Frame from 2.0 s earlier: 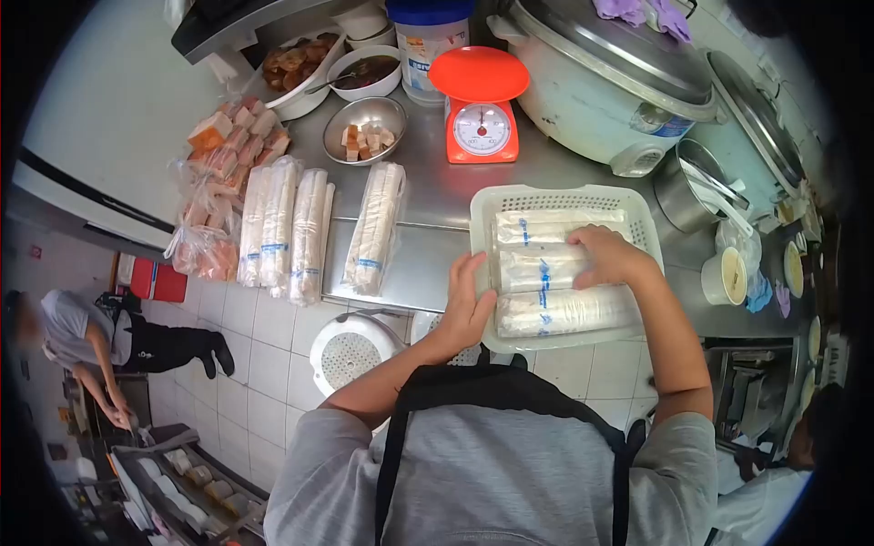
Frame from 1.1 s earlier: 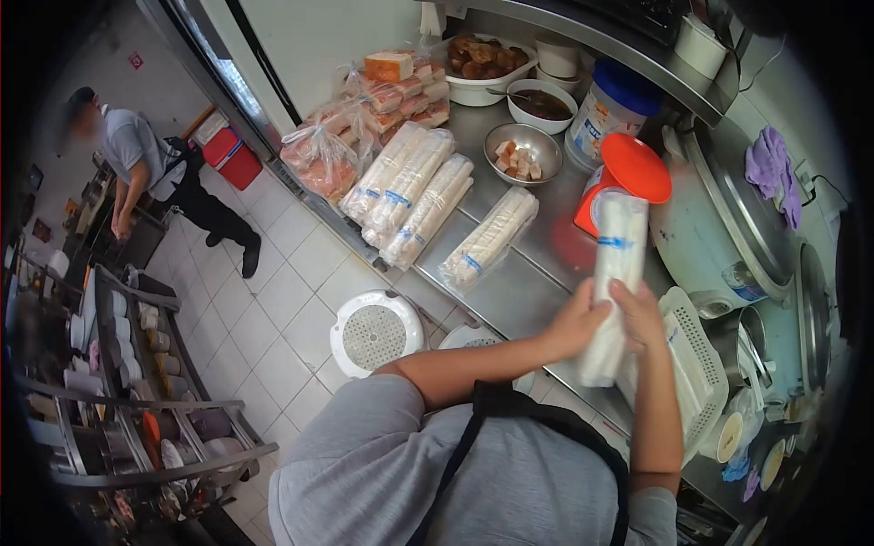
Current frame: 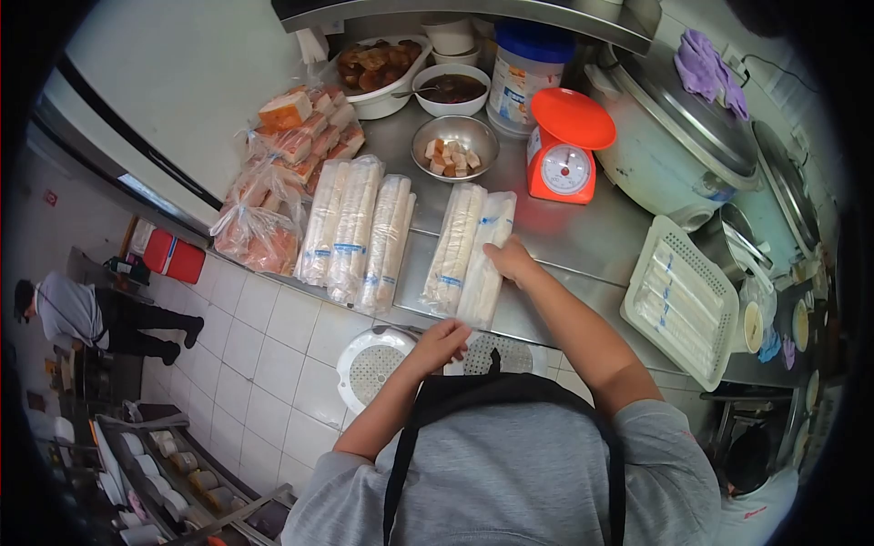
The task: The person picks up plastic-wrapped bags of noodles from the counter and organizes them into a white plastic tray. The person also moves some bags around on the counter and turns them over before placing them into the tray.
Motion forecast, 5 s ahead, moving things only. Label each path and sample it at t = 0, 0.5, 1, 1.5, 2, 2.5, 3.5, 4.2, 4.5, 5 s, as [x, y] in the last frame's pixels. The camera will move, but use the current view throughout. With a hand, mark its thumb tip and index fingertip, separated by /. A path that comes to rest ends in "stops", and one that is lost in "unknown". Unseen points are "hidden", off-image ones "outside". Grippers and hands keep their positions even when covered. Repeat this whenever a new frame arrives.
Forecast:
plastic-wrapped noodle bag: [665, 321] [681, 319] [691, 326] [664, 288] [540, 270] [532, 267] stops
plastic-wrapped noodle bag: hidden hidden hidden hidden [677, 321] [677, 321] [688, 329] [651, 289] [567, 275] [561, 277]
left hand: [469, 329]/[472, 329] [598, 339]/[602, 341] [659, 330]/[656, 336] [643, 319]/[644, 317] [524, 317]/[513, 290] [542, 324]/[543, 291] [685, 269]/[679, 268] [614, 195]/[606, 186] [561, 268]/[557, 248] [648, 262]/[645, 249]
right hand: [485, 246]/[504, 243] [669, 318]/[673, 296] [675, 337]/[671, 311] [656, 262]/[644, 247] [533, 241]/[547, 238] [643, 259]/[649, 251] [683, 344]/[684, 317] [654, 297]/[656, 270] [568, 262]/[586, 255] [693, 302]/[707, 291]

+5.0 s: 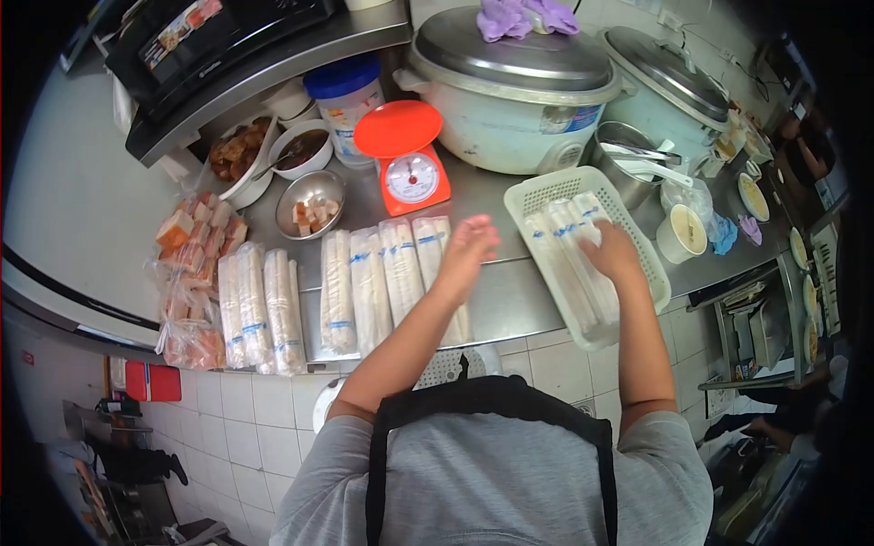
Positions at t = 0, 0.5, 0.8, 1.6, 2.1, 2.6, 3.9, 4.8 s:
plastic-wrapped noodle bag: [606, 248] [612, 242] [620, 245] [609, 251] [474, 260] [357, 289] stops
plastic-wrapped noodle bag: hidden hidden hidden hidden [615, 249] [616, 250] [454, 260] [397, 281]
left hand: [491, 233]/[489, 220] [599, 247]/[595, 255] [601, 255]/[595, 257] [616, 257]/[611, 247] [480, 267]/[478, 255] [355, 292]/[338, 282] [411, 244]/[400, 236] [551, 285]/[545, 259]
right hand: [584, 243]/[599, 224] [614, 272]/[631, 251] [616, 277]/[633, 253] [625, 266]/[637, 245] [607, 236]/[622, 220] [606, 271]/[634, 238] [450, 249]/[453, 236] [535, 236]/[528, 215]

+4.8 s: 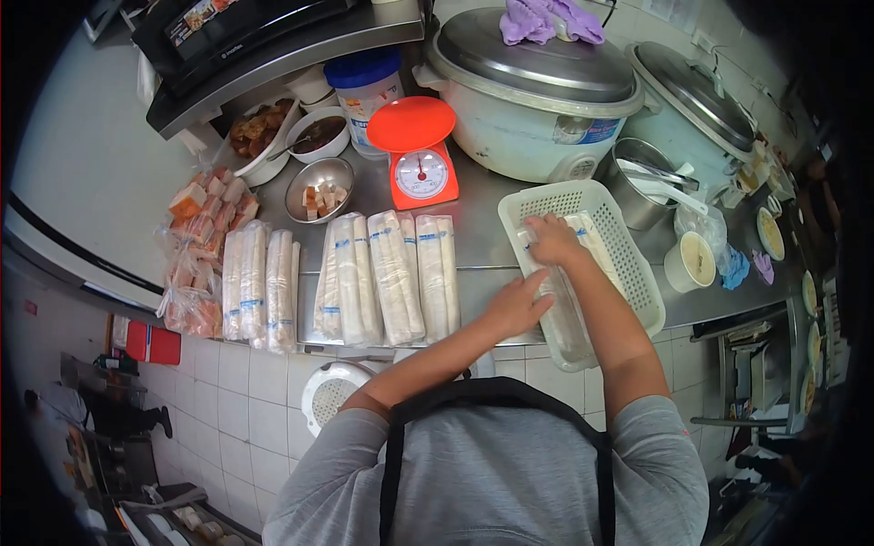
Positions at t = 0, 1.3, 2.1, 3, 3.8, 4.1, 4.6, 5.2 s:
plastic-wrapped noodle bag: [556, 291] [476, 237] [431, 266] stops
plastic-wrapped noodle bag: hidden hidden [551, 274] [587, 281] [500, 241] [399, 262] [366, 272] [366, 273]
left hand: [543, 298]/[541, 271] [502, 254]/[486, 224] [433, 318]/[423, 285] [585, 280]/[580, 282] [513, 258]/[501, 232] [367, 275]/[350, 264] [374, 309]/[353, 278] [531, 301]/[522, 256]
right hand: [536, 247]/[532, 224] [440, 197]/[460, 126] [422, 211]/[438, 200] [588, 247]/[599, 227] [495, 197]/[488, 199] [379, 234]/[381, 233] [358, 241]/[375, 222] [578, 280]/[613, 243]

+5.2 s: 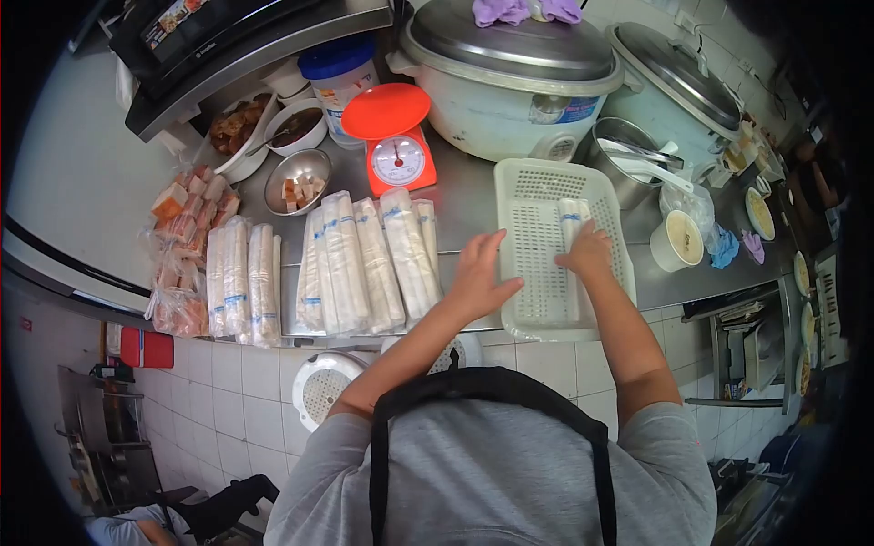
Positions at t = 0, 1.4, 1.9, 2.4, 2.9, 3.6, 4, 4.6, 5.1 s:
plastic-wrapped noodle bag: [579, 257] [413, 254] [392, 259] stops
plastic-wrapped noodle bag: [236, 277] [236, 277] [235, 281] [207, 279] [463, 198] [520, 264] stops
plastic-wrapped noodle bag: [264, 284] [264, 284] [264, 284] [264, 284] [264, 284] [264, 284] [280, 273] [250, 271] [331, 217]
left hand: [511, 283]/[500, 237] [277, 278]/[252, 265] [253, 292]/[236, 290] [206, 315]/[234, 271] [445, 298]/[410, 237] [452, 277]/[444, 240] [289, 278]/[269, 277] [252, 269]/[259, 258] [350, 251]/[344, 208]
right hand: [560, 261]/[596, 222] [389, 256]/[411, 198] [363, 264]/[389, 202] [260, 230]/[276, 250] [467, 177]/[477, 160] [521, 252]/[532, 236] [356, 262]/[343, 238] [280, 269]/[290, 242] [339, 215]/[341, 200]

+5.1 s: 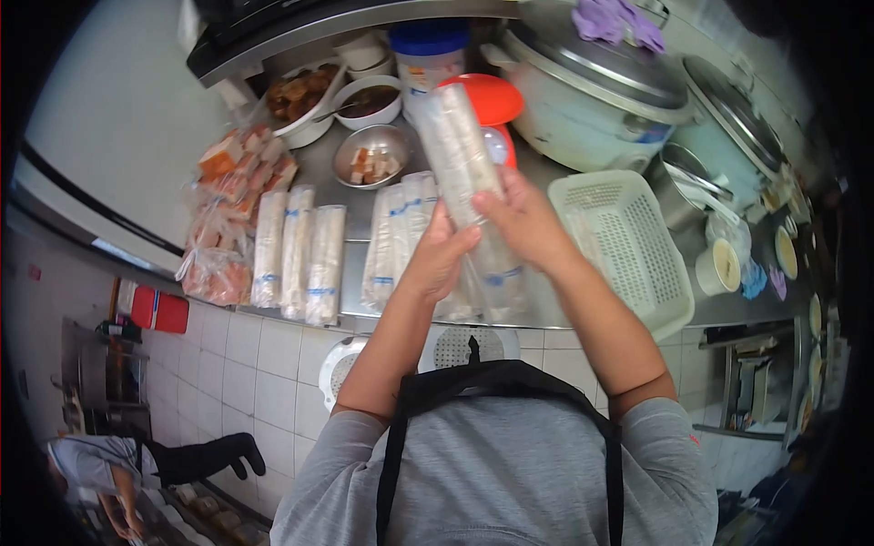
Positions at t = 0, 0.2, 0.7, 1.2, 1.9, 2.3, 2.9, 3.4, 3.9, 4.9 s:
plastic-wrapped noodle bag: [471, 191] [622, 213] [620, 265] [607, 271] stops
plastic-wrapped noodle bag: [269, 248] [269, 248] [269, 248] [269, 248] [268, 251] [326, 205] [649, 233] [632, 257] stops
plastic-wrapped noodle bag: [296, 253] [296, 253] [296, 253] [296, 253] [296, 253] [296, 253] [296, 253] [296, 253] [296, 253] [371, 223]
left hand: [478, 231]/[463, 186] [577, 267]/[547, 218] [602, 305]/[576, 257] [569, 286]/[548, 229] [272, 243]/[267, 249] [324, 204]/[340, 180] [592, 249]/[568, 200] [586, 257]/[560, 215] [339, 227]/[312, 217] [361, 256]/[362, 219]
right hand: [477, 191]/[470, 177] [617, 202]/[613, 188] [614, 255]/[624, 239] [598, 250]/[618, 240] [608, 235]/[630, 220] [458, 186]/[468, 161] [649, 230]/[654, 216] [626, 247]/[635, 229] [616, 247]/[625, 227] [384, 200]/[375, 209]

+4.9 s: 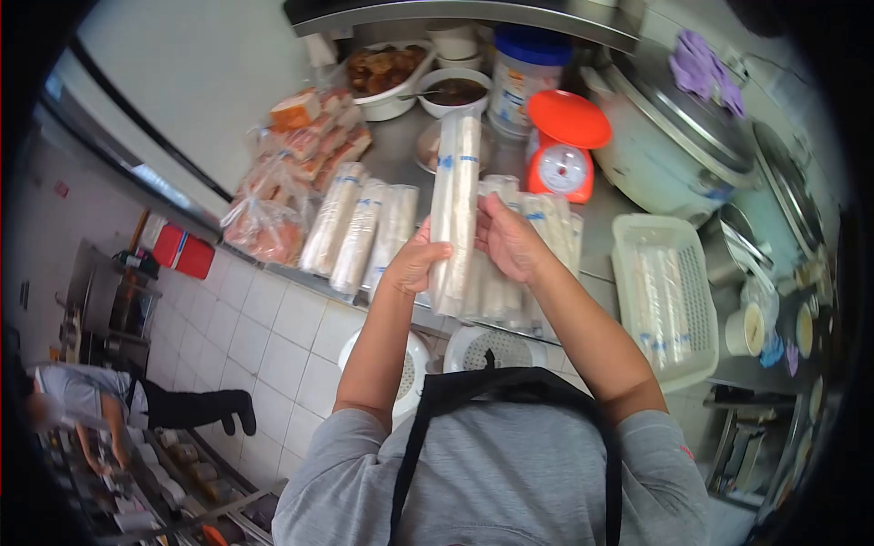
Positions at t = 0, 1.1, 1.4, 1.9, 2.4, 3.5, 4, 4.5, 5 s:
plastic-wrapped noodle bag: [455, 214] [639, 310] [641, 311] [641, 308] [653, 305] hidden hidden hidden hidden
plastic-wrapped noodle bag: [393, 235] [393, 235] [393, 235] [397, 243] [508, 235] [657, 309] [660, 305] stops
left hand: [452, 246]/[453, 209] [637, 324]/[620, 271] [421, 226]/[404, 208] [410, 255]/[383, 242] [501, 253]/[531, 248] [651, 313]/[641, 273] [649, 312]/[642, 273] [650, 309]/[639, 272] [384, 208]/[360, 194]
right hand: [488, 196]/[468, 202] [636, 290]/[648, 275] [635, 299]/[652, 277] [638, 298]/[652, 277] [549, 227]/[527, 235] [663, 292]/[670, 284] [668, 290]/[676, 282] [638, 303]/[665, 283] [632, 308]/[661, 282]

